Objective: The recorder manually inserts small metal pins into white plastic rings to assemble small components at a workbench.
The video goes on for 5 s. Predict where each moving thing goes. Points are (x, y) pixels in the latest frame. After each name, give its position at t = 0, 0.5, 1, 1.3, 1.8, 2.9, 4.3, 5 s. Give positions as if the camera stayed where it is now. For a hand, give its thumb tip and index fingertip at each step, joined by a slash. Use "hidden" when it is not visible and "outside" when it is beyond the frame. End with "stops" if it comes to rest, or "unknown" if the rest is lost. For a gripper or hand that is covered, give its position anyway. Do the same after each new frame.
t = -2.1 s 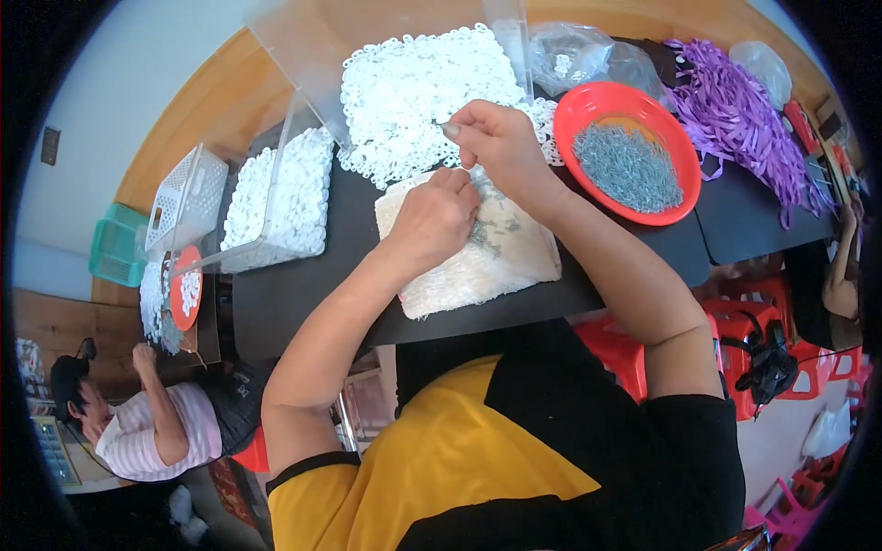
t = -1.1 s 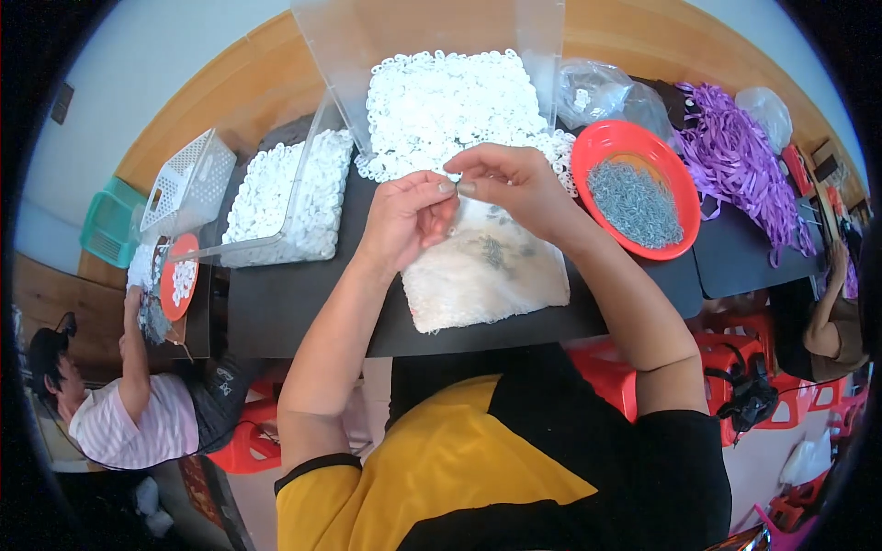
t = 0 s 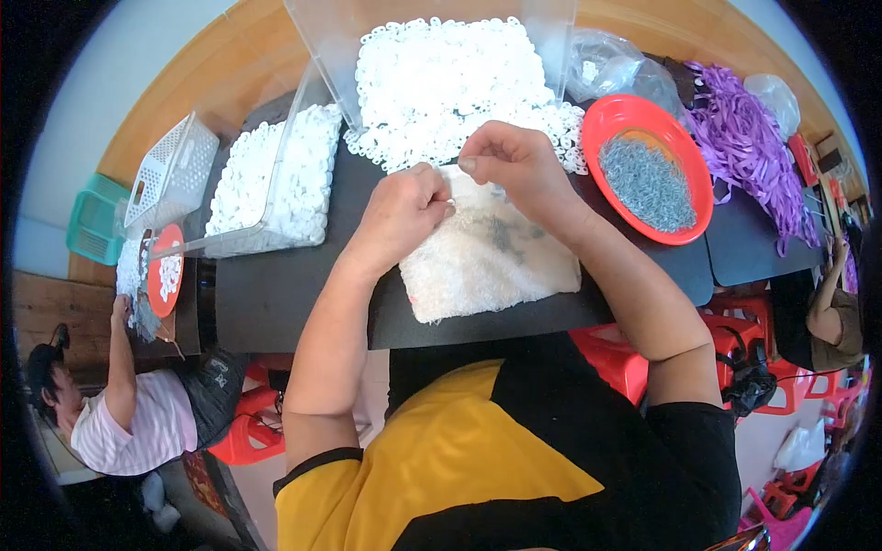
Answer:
left hand: (451, 209)/(442, 201) (440, 165)/(446, 172) (445, 169)/(450, 176) (446, 170)/(452, 179) (446, 176)/(451, 185) (449, 182)/(451, 189) (429, 168)/(434, 174) (410, 162)/(418, 164)
right hand: (468, 166)/(468, 161) (463, 173)/(460, 169) (469, 162)/(464, 159) (469, 169)/(462, 164) (464, 176)/(458, 172) (465, 181)/(465, 176) (468, 121)/(464, 118) (479, 184)/(467, 178)

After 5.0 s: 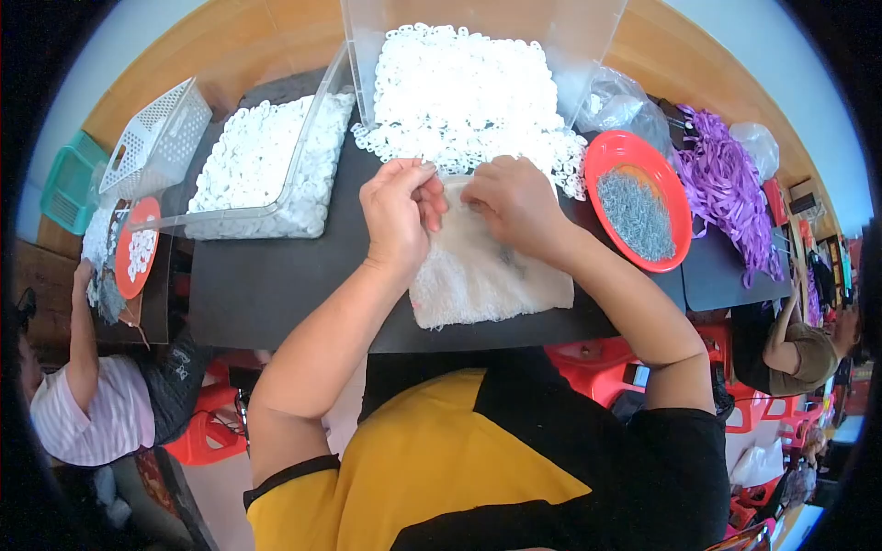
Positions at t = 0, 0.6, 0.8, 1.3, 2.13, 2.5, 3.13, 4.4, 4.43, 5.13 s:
white plastic ring: (442, 172) (439, 169) (440, 169) (459, 180) (465, 186) (473, 182) (484, 202) (483, 214) stops
white plastic ring: hidden hidden hidden (485, 167) (482, 172) (480, 174) (483, 193) (483, 213) stops
left hand: (425, 166)/(430, 169) (435, 171)/(438, 176) (437, 171)/(439, 176) (452, 181)/(454, 184) (463, 186)/(464, 193) (470, 188)/(470, 189) (493, 215)/(491, 181) (497, 233)/(481, 207) stops
right hand: (485, 197)/(475, 190) (472, 205)/(471, 199) (470, 212)/(470, 205) (490, 175)/(484, 172) (491, 179)/(484, 174) (491, 179)/(484, 178) (494, 185)/(497, 197) (496, 207)/(502, 228) (496, 207)/(502, 228) (489, 204)/(489, 229)

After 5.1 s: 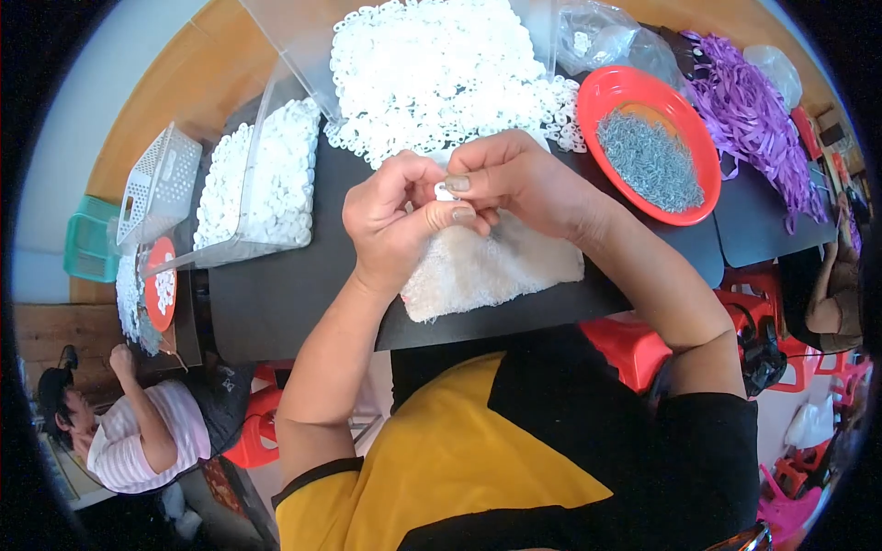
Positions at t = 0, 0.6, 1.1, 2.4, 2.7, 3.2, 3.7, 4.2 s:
white plastic ring: (444, 191) (550, 227) (604, 250) (611, 251) (608, 233) (527, 227) (503, 215) (177, 146)
white plastic ring: (444, 190) (550, 226) (604, 248) (611, 249) (608, 231) (527, 226) (503, 214) (177, 144)
left hand: (469, 207)/(443, 184) (461, 179)/(450, 155) (480, 193)/(473, 179) (485, 189)/(477, 181) (489, 195)/(482, 190) (513, 239)/(522, 217) (501, 231)/(506, 204) (166, 164)/(157, 147)
right hand: (452, 182)/(461, 209) (552, 206)/(564, 209) (618, 255)/(623, 252) (615, 262)/(626, 256) (605, 239)/(618, 245) (539, 230)/(547, 240) (516, 210)/(520, 230) (504, 130)/(497, 151)

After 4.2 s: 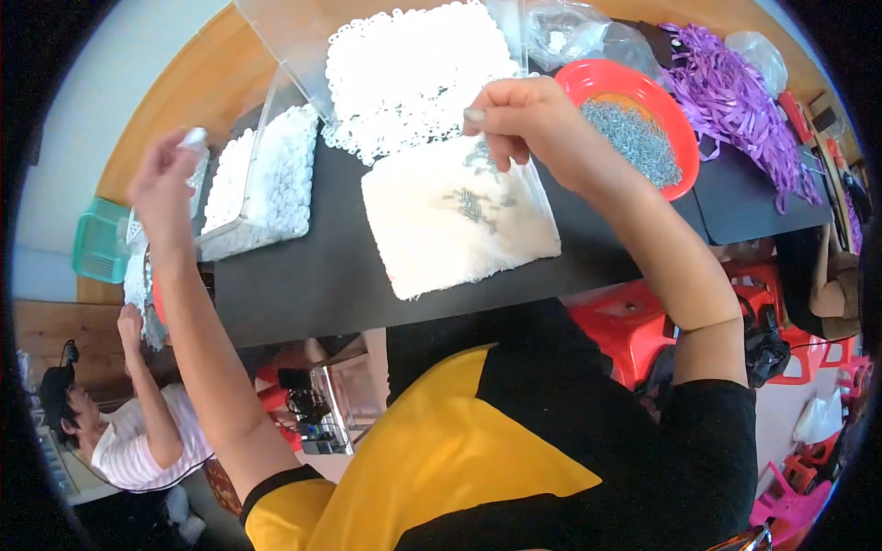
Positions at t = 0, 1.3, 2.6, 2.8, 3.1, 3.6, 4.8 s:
small metal pin: hidden (439, 171) (462, 136) (461, 129) (468, 107) (450, 131) (442, 148)
left hand: (184, 153)/(177, 138) (428, 174)/(440, 167) (430, 128)/(434, 120) (427, 124)/(430, 120) (432, 120)/(432, 118) (437, 138)/(438, 136) (441, 156)/(437, 157)
right hand: (475, 117)/(472, 136) (456, 171)/(447, 151) (469, 140)/(469, 140) (471, 134)/(473, 134) (477, 110)/(478, 111) (455, 131)/(454, 132) (452, 143)/(449, 138)

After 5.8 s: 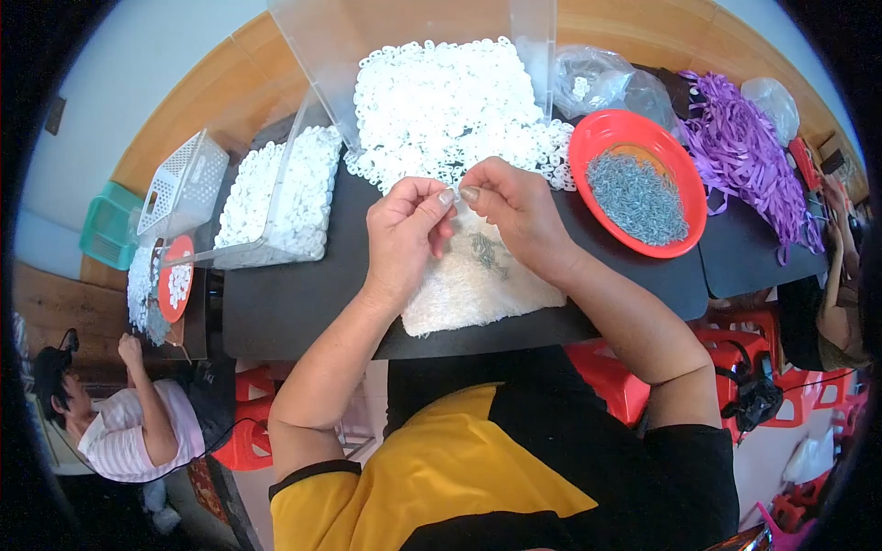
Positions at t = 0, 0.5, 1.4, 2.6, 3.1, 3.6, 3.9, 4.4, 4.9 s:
small metal pin: (458, 193) (450, 205) (458, 213) hidden hidden hidden hidden hidden hidden
white plastic ring: (451, 193) (448, 207) (451, 212) (452, 218) (435, 198) (434, 198) (429, 197) (442, 197) (442, 201)
white plastic ring: hidden hidden hidden hidden hidden hidden (429, 166) (464, 179) (456, 186)
left hand: (445, 193)/(450, 197) (445, 206)/(450, 213) (452, 213)/(453, 216) (452, 220)/(447, 225) (434, 198)/(435, 206) (433, 197)/(436, 203) (430, 198)/(432, 203) (435, 199)/(438, 201) (437, 202)/(440, 207)
right hand: (472, 194)/(469, 191) (465, 211)/(464, 205) (473, 218)/(469, 208) (474, 221)/(466, 213) (443, 166)/(453, 162) (435, 167)/(439, 161) (442, 163)/(448, 159) (469, 184)/(470, 190) (461, 191)/(463, 195)

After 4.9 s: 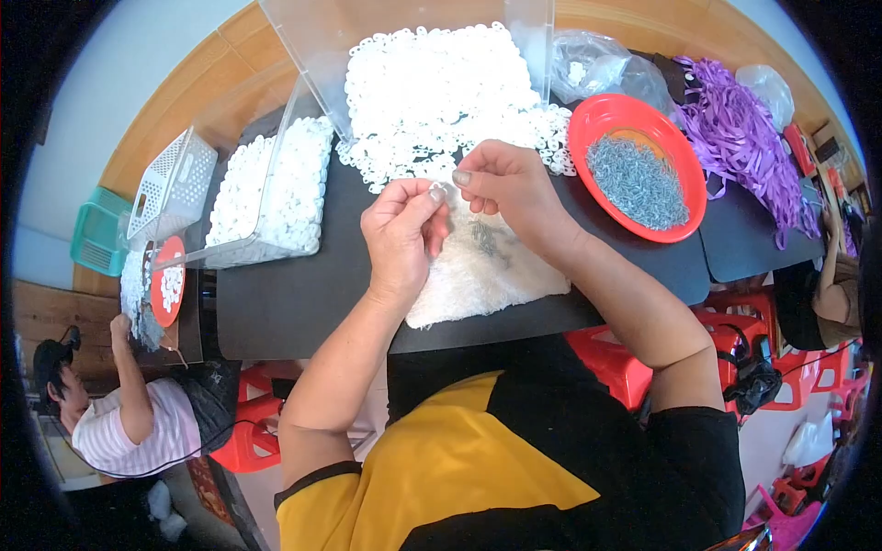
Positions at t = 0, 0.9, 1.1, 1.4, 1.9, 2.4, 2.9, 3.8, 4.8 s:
white plastic ring: (440, 189) (457, 205) (456, 203) (452, 209) (452, 219) (439, 200) (263, 167) hidden hidden
white plastic ring: (453, 174) (456, 193) (453, 197) (451, 199) (453, 217) (439, 198) (263, 165) hidden hidden
left hand: (435, 190)/(437, 195) (466, 212)/(455, 182) (463, 216)/(450, 188) (469, 221)/(452, 190) (472, 234)/(450, 212) (449, 210)/(429, 197) (298, 154)/(295, 135) (464, 229)/(465, 221) (444, 219)/(440, 197)
right hand: (459, 179)/(461, 182) (469, 189)/(469, 201) (465, 192)/(465, 205) (461, 193)/(463, 209) (457, 209)/(468, 227) (455, 187)/(463, 206) (508, 117)/(508, 132) (478, 162)/(485, 168) (464, 231)/(455, 219)

